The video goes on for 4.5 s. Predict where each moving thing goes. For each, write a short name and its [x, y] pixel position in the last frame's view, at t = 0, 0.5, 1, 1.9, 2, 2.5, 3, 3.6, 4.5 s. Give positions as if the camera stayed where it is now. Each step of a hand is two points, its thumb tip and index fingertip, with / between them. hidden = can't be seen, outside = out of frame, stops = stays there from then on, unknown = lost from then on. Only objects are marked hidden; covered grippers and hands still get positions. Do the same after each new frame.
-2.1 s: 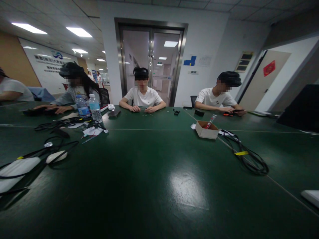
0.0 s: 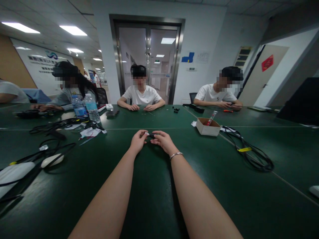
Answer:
left hand: [147, 134]/[148, 132] [148, 133]/[147, 133] [148, 132]/[146, 139] [146, 131]/[145, 142] [146, 131]/[146, 141] [152, 136]/[150, 135] stops

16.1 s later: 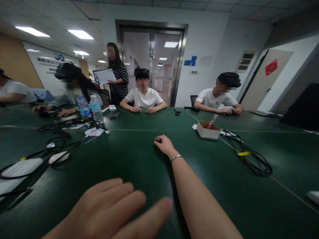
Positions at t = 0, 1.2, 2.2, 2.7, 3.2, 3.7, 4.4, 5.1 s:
left hand: [135, 218]/[147, 197] [155, 138]/[157, 136] [153, 137]/[153, 136] [153, 136]/[153, 138] [153, 136]/[153, 139] [153, 136]/[152, 140] [152, 134]/[152, 143] [153, 137]/[153, 135]
right hand: [155, 142]/[155, 141] [153, 143]/[154, 141] [157, 139]/[157, 135] [157, 140]/[157, 135] [157, 140]/[157, 136] [157, 140]/[157, 136] [157, 141]/[156, 136] [157, 134]/[158, 137]

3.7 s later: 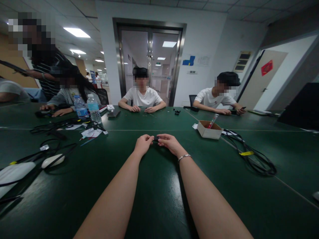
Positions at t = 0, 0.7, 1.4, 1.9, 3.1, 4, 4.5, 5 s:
left hand: [153, 136]/[153, 140] [152, 135]/[152, 144] [153, 137]/[153, 136] [152, 137]/[150, 132] [153, 136]/[154, 136] stops

